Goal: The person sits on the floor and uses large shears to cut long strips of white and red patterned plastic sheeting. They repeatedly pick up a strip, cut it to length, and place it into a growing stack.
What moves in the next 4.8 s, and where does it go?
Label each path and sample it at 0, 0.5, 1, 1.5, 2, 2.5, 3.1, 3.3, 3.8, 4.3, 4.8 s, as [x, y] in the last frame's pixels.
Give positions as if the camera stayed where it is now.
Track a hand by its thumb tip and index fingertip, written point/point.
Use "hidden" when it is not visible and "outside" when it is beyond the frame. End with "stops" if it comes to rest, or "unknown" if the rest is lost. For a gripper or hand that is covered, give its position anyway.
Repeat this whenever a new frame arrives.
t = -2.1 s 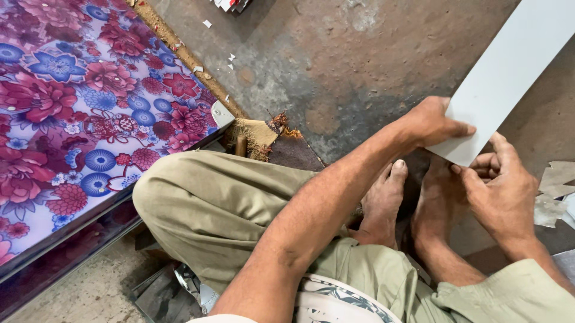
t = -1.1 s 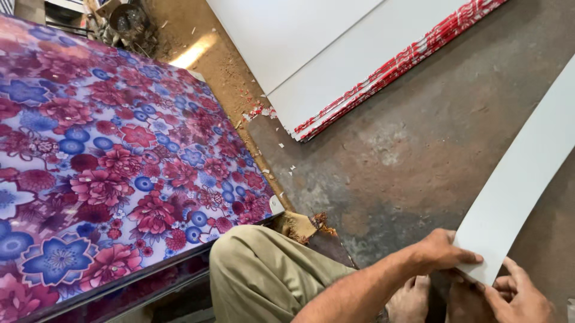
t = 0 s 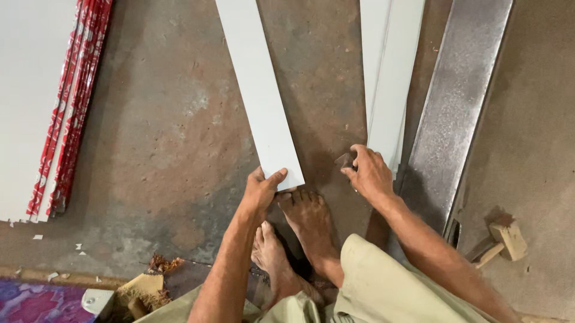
long white sheet strip: [253, 67] [249, 68] [247, 74] [255, 85] [262, 91] [240, 50] [236, 59] [229, 32] [248, 46] [256, 36] [260, 25]
small notched metal template: [347, 161] [347, 143] [306, 130] [319, 163] [309, 173] [324, 157] [345, 135] [345, 135] [345, 135] [345, 135] hidden
large dark metal shears: [454, 233] [454, 233] [454, 233] [454, 233] [454, 233] [454, 233] [440, 231] [439, 233] [484, 216] [383, 163] [358, 177]
left hand: [284, 170]/[285, 168] [279, 171]/[281, 167] [276, 173]/[275, 167] [284, 172]/[284, 166] [290, 172]/[290, 168] [279, 145]/[280, 146] [266, 140]/[265, 137] [276, 143]/[277, 143] [297, 146]/[299, 143] [315, 135]/[316, 131] [315, 127]/[321, 128]
right hand: [344, 169]/[353, 153] [359, 147]/[374, 147] [307, 141]/[293, 124] [318, 166]/[312, 157] [311, 173]/[310, 166] [334, 195]/[338, 179] [425, 243]/[449, 241] [424, 249]/[445, 246] [467, 239]/[471, 245] [377, 225]/[383, 221] [368, 222]/[363, 216]

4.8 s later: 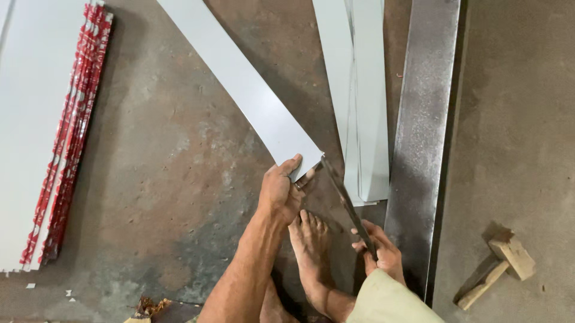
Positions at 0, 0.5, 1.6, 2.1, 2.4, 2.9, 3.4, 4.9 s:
long white sheet strip: [234, 72] [242, 83] [262, 93] [263, 97] [263, 98] [266, 101] [265, 101] [228, 126]
large dark metal shears: [346, 202] [347, 205] [346, 203] [347, 204] [346, 202] [345, 204] [343, 204] [270, 214]
left hand: [295, 158]/[301, 158] [300, 158]/[304, 158] [321, 166]/[322, 160] [322, 167]/[322, 163] [322, 168]/[322, 164] [321, 168]/[322, 165] [320, 168]/[322, 167] [232, 192]/[235, 182]
right hand: [363, 248]/[357, 241] [370, 252]/[361, 235] [346, 261]/[350, 235] [348, 265]/[352, 235] [350, 265]/[354, 232] [350, 268]/[351, 234] [350, 266]/[346, 236] [347, 220]/[326, 210]

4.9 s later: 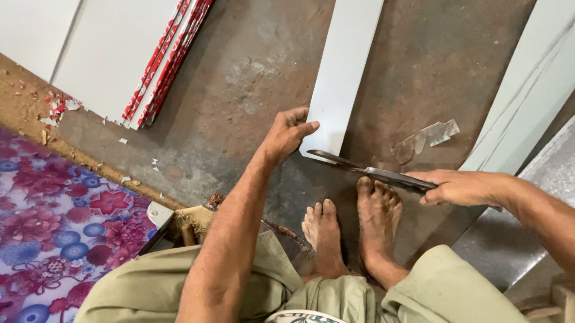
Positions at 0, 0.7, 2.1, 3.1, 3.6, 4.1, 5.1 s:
long white sheet strip: [346, 49] [349, 52] [421, 24] [471, 24] [376, 3] [315, 91] [315, 91]
long white sheet strip: [542, 94] [542, 94] [542, 94] [542, 94] [542, 94] [542, 94] [542, 81]
large dark metal shears: [373, 172] [365, 170] [398, 204] stops
left hand: [317, 124]/[322, 115] [313, 124]/[317, 118] [343, 115]/[345, 112] [350, 118]/[348, 120] [321, 105]/[315, 94] [307, 148]/[294, 129] [393, 149]/[392, 123]
right hand: [424, 204]/[399, 182] [423, 190]/[413, 187] [372, 163]/[374, 162] [389, 167]/[388, 166] [404, 158]/[408, 162] [346, 151]/[346, 133] [453, 158]/[507, 147]

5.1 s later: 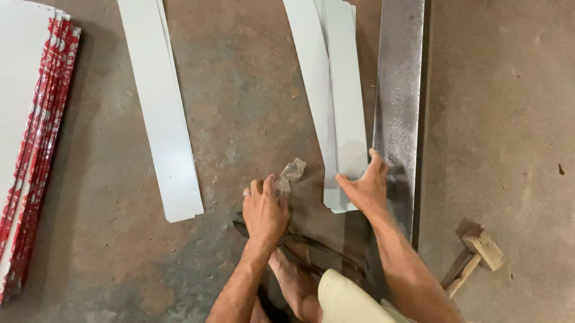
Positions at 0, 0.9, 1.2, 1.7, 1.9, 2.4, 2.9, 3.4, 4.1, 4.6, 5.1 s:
long white sheet strip: [347, 103] [178, 157] [178, 157] [181, 158] [180, 159] [168, 147] [168, 140] [185, 155] [190, 161] [185, 161] [164, 137]
small notched metal template: [290, 175] [290, 175] [290, 175] [297, 171] [293, 167] [299, 171] [291, 166] [287, 203] [271, 224] [260, 216] [300, 170]
left hand: [286, 195]/[273, 176] [209, 185]/[170, 166] [230, 213]/[219, 200] [236, 231]/[231, 216] [235, 230]/[231, 216] [230, 231]/[229, 220] [232, 230]/[230, 218] [246, 224]/[242, 213] [249, 226]/[242, 212] [243, 223]/[236, 210] [236, 204]/[231, 194]
right hand: [335, 178]/[366, 152] [256, 247]/[248, 212] [259, 243]/[251, 209] [286, 198]/[274, 192] [289, 196]/[275, 187] [311, 175]/[318, 163] [292, 175]/[299, 156] [287, 205]/[288, 195] [273, 226]/[271, 220] [264, 223]/[262, 219] [336, 274]/[322, 249]

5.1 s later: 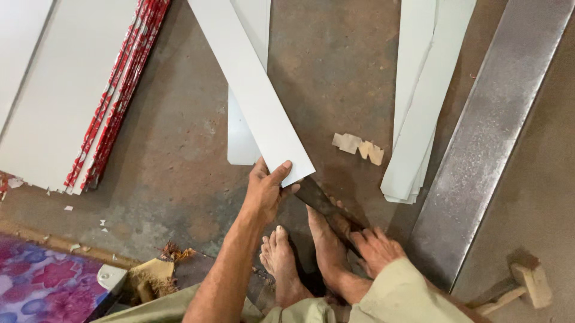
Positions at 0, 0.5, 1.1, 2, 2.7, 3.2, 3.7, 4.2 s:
long white sheet strip: [246, 76] [256, 65] [269, 57] [271, 61] [245, 97] [251, 98] [255, 103] [251, 98]
large dark metal shears: [334, 215] [362, 195] [363, 175] [361, 175] [348, 235] [301, 197] [296, 195] [305, 198]
left hand: [288, 163]/[284, 152] [316, 152]/[311, 140] [338, 149]/[330, 135] [339, 150]/[330, 138] [252, 170]/[250, 160] stops
right hand: [361, 258]/[354, 231] [371, 260]/[376, 253] [363, 246]/[357, 235] [360, 235]/[360, 232] [404, 266]/[384, 255] [374, 207]/[346, 205] [353, 200]/[351, 197] [360, 209]/[358, 205]

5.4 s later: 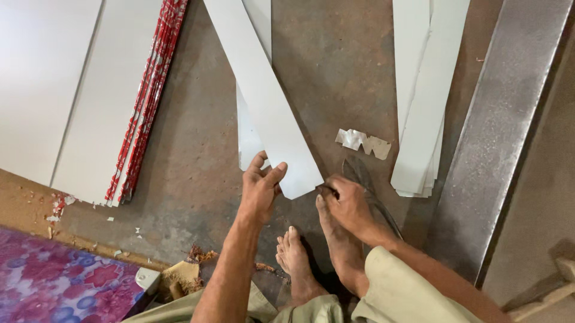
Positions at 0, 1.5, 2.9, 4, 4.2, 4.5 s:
long white sheet strip: [259, 90] [238, 74] stops
long white sheet strip: [431, 90] [437, 88] [387, 91] [264, 86] stops
left hand: [283, 165]/[279, 152] [373, 177]/[369, 161] [378, 139]/[359, 106] [287, 161]/[265, 140] [294, 179]/[294, 174] [295, 179]/[294, 174]
right hand: [322, 192]/[323, 187] [394, 183]/[447, 156] [379, 207]/[395, 177] [306, 180]/[304, 165] [307, 186]/[306, 164] [307, 189]/[309, 162]

